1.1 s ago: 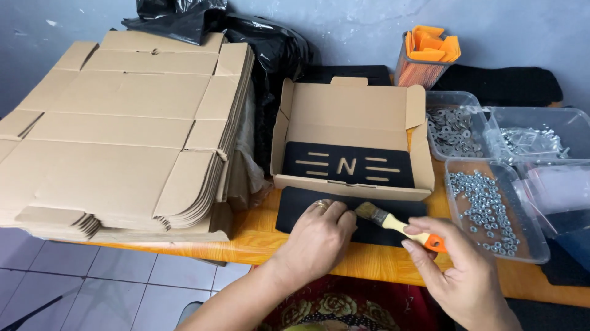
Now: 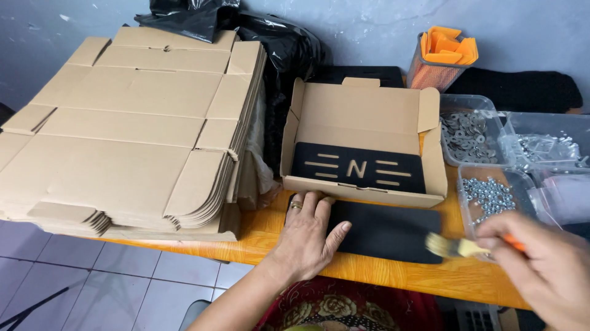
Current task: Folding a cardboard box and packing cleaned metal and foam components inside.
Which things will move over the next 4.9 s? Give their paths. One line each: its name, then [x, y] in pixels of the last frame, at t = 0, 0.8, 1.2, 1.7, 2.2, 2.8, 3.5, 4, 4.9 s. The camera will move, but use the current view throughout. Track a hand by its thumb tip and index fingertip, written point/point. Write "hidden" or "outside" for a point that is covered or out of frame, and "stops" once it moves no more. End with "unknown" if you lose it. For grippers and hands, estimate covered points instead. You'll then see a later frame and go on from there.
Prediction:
black foam sheet: [364, 230] [369, 226] [368, 232] [370, 232] [366, 233] [368, 230] [388, 210] [391, 151] [408, 170]
paintbrush with yellow and orange handle: [472, 247] [355, 248] [500, 290] [488, 272] [495, 267] [384, 261] [560, 215] [533, 229] [562, 270]
left hand: [348, 225]/[334, 203] [330, 213]/[338, 204] [337, 217]/[330, 220] [345, 227]/[333, 213] [345, 236]/[330, 207] [328, 228]/[339, 208] [342, 205]/[340, 201] [348, 151]/[358, 143] [373, 148]/[381, 139]
right hand: [488, 244]/[477, 240] [383, 261]/[375, 266] [504, 273]/[509, 289] [505, 264]/[495, 272] [526, 263]/[507, 270] [403, 276]/[397, 290] outside/[587, 226] [550, 254]/[563, 232] [495, 169]/[430, 138]

